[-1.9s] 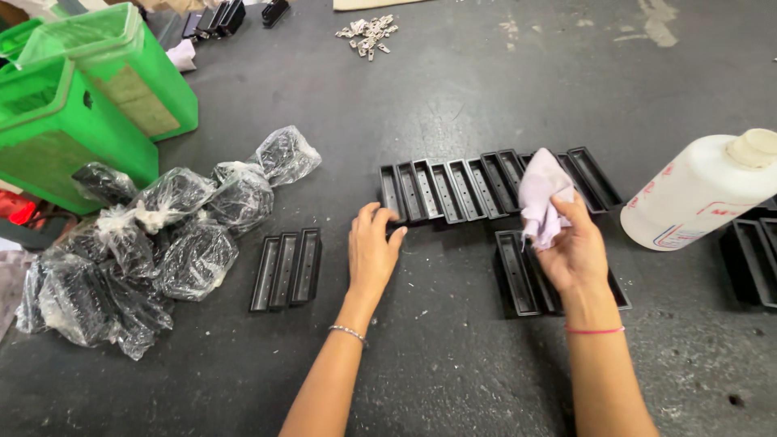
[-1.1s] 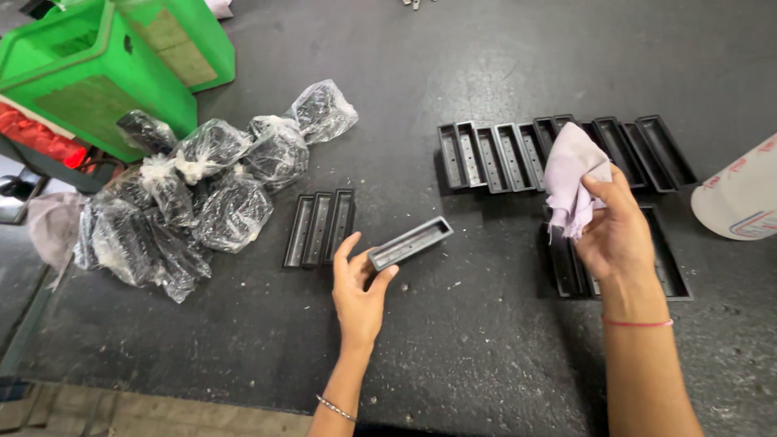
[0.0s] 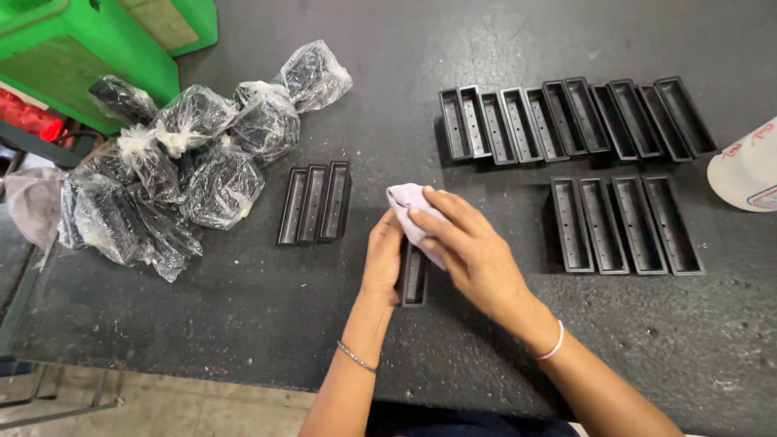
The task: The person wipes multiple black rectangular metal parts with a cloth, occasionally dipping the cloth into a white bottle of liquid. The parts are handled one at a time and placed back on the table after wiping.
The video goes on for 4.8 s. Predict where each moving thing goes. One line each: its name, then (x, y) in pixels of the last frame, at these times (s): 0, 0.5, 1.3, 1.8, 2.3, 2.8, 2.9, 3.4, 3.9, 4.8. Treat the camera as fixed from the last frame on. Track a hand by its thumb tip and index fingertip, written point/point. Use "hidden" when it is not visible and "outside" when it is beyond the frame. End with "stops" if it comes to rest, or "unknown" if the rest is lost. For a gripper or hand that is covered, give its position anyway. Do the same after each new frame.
light purple cloth: (415, 215) (368, 298) (358, 230) (342, 378) (343, 288) outside outside outside outside outside
white plastic bottle: (747, 170) (747, 170) (747, 170) (747, 170) (747, 170) (747, 170) (747, 170) (761, 148) (749, 145) outside
black rectangular metal part: (414, 265) (392, 238) (387, 280) (372, 263) (379, 265) (347, 277) (353, 269) (368, 268) (365, 269) (362, 274)
left hand: (400, 211)/(419, 201) (373, 203)/(387, 197) (372, 223)/(384, 214) (351, 218)/(369, 209) (365, 225)/(383, 216) (327, 228)/(354, 223) (336, 224)/(352, 217) (351, 226)/(359, 218) (348, 225)/(361, 220) (348, 233)/(355, 223)
right hand: (429, 243)/(416, 212) (403, 330)/(365, 310) (388, 263)/(355, 253) (386, 394)/(355, 384) (376, 318)/(341, 303) outside outside outside outside outside

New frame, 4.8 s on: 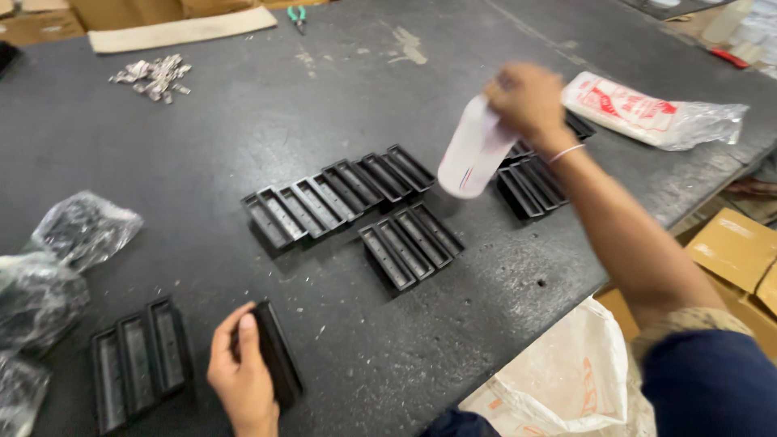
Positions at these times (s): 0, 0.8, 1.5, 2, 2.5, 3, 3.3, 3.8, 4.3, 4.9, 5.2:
light purple cloth: (500, 121) (599, 178) (493, 133) (398, 215) (339, 258) (339, 270) (340, 262) (320, 278) (336, 386) (342, 272) (341, 271)
white plastic bottle: (475, 146) (627, 97) (479, 152) (465, 158) stops
black rectangular metal part: (277, 352) (280, 328) (260, 349) (282, 336) (278, 325) (282, 320) (290, 321) (316, 334) (277, 323) (271, 331) (285, 329)
left hand: (247, 320)/(249, 309) (251, 328)/(237, 308) (226, 329)/(252, 317) (243, 314)/(263, 308) (242, 298)/(266, 294) (251, 290)/(273, 274) (262, 291)/(280, 277) (294, 291)/(297, 284) (238, 296)/(249, 282) (236, 300)/(254, 285) (253, 294)/(276, 285)
right hand: (487, 82)/(502, 81) (614, 153)/(579, 147) (490, 83)/(505, 88) (398, 173)/(359, 195) (336, 241)/(317, 227) (334, 258)/(318, 241) (339, 254)/(324, 231) (329, 291)/(314, 264) (356, 379)/(325, 386) (345, 273)/(325, 252) (340, 271)/(325, 249)

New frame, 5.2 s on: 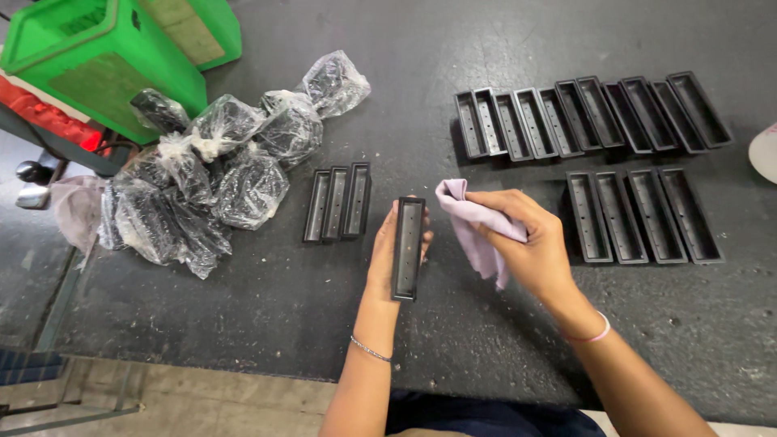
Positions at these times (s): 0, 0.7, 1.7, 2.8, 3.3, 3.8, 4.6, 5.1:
light purple cloth: (477, 226) (416, 327) (448, 223) (516, 205) (521, 205) (528, 198) (559, 181) (593, 165)
black rectangular metal part: (408, 249) (386, 239) (440, 273) (404, 238) (415, 255) (432, 253) (438, 238) (405, 122)
left hand: (393, 206)/(417, 205) (375, 212)/(391, 202) (435, 220)/(440, 216) (379, 199)/(395, 195) (398, 208)/(418, 203) (418, 211)/(432, 204) (417, 200)/(431, 189) (415, 134)/(372, 106)
right hand: (477, 225)/(471, 196) (435, 330)/(407, 318) (456, 244)/(442, 223) (517, 188)/(507, 165) (549, 167)/(517, 164) (557, 166)/(531, 160) (591, 151)/(562, 144) (634, 137)/(604, 124)

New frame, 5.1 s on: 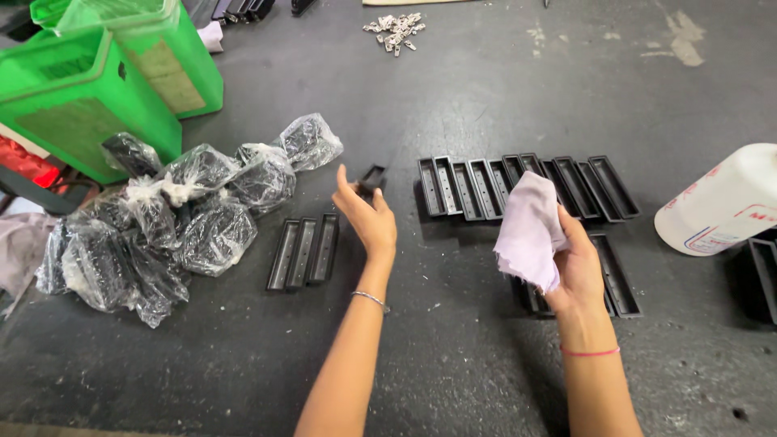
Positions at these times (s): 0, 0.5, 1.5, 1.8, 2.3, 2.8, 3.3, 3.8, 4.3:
light purple cloth: (531, 231) (542, 228) (538, 225) (536, 227) (535, 228) (539, 224) (528, 223) (529, 222) (451, 192)
black rectangular metal part: (370, 182) (371, 164) (351, 229) (354, 235) (335, 241) stops
black rectangular metal part: (431, 187) (431, 187) (431, 187) (431, 187) (431, 187) (422, 191) (387, 165) (437, 191) (415, 217)
left hand: (379, 193)/(341, 166) (382, 190)/(337, 163) (361, 264)/(344, 231) (348, 264)/(337, 232) (415, 239)/(390, 205) (434, 220)/(415, 213) (379, 163)/(354, 149) (406, 162)/(419, 157) (393, 180)/(408, 174)
right hand: (561, 209)/(538, 197) (579, 206)/(556, 192) (568, 199)/(546, 190) (567, 201)/(544, 188) (568, 201)/(544, 187) (568, 200)/(548, 192) (523, 192)/(509, 189) (508, 200)/(506, 191) (459, 188)/(460, 163)

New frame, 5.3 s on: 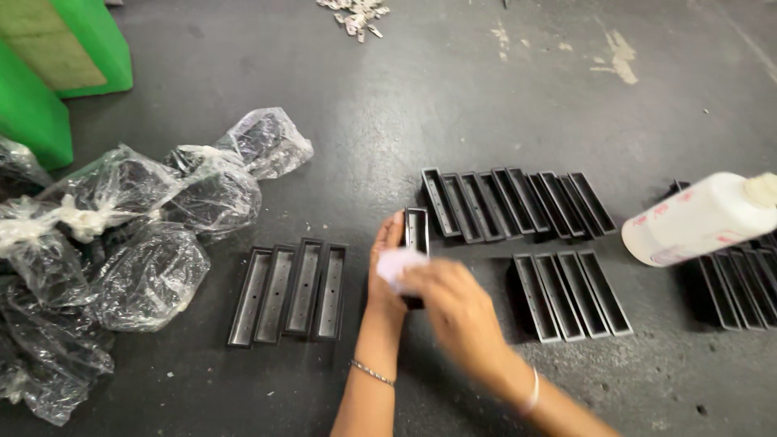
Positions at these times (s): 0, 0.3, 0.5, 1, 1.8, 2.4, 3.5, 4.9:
light purple cloth: (399, 268) (415, 227) (406, 315) (401, 353) (441, 235) (504, 307) (655, 260) (642, 284)
black rectangular metal part: (416, 249) (424, 274) (409, 252) (404, 258) (412, 276) (408, 269) (424, 268) (194, 344)
left hand: (399, 223)/(409, 217) (401, 224)/(413, 216) (387, 218)/(397, 214) (385, 217)/(395, 215) (396, 228)/(411, 222) (389, 228)/(405, 223) (407, 230)/(423, 230) (176, 353)/(131, 344)
right hand: (432, 295)/(406, 278) (447, 249)/(422, 233) (440, 331)/(413, 319) (450, 373)/(413, 357) (465, 254)/(450, 234) (513, 320)/(507, 298) (665, 259)/(682, 246) (633, 270)/(639, 249)

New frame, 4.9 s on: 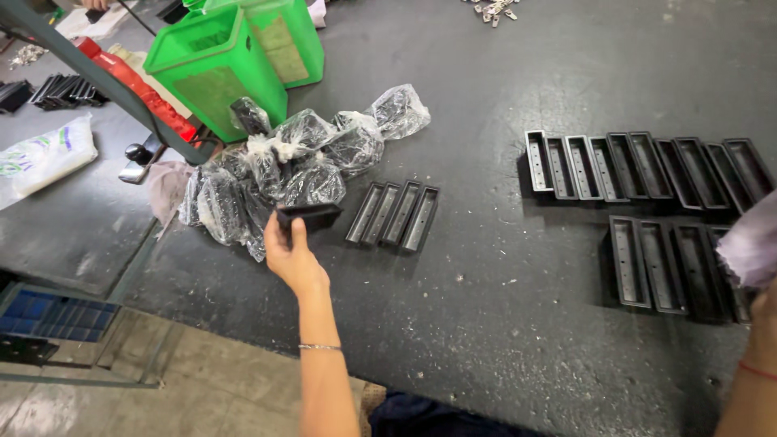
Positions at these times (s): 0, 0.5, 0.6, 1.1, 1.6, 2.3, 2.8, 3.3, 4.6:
light purple cloth: (750, 245) (737, 246) (739, 245) (772, 214) (745, 214) (585, 253) (558, 266) (527, 266) (428, 345)
black rectangular metal part: (308, 217) (343, 210) stops
black rectangular metal part: (538, 160) (538, 160) (538, 160) (538, 160) (530, 167) (475, 246) (459, 287) (465, 306) (454, 284)
left hand: (299, 220)/(279, 208) (341, 237)/(326, 228) (343, 237)/(329, 225) (378, 206)/(374, 186) (530, 198)/(527, 191) (481, 275)/(459, 251) (429, 268)/(443, 253) (454, 260)/(477, 266) (424, 251)/(450, 245)
right hand: (736, 227)/(751, 203) (730, 233)/(745, 209) (732, 233)/(747, 209) outside (764, 214)/outside (599, 241)/(589, 219) (573, 253)/(563, 229) (538, 273)/(536, 244) (466, 372)/(435, 350)

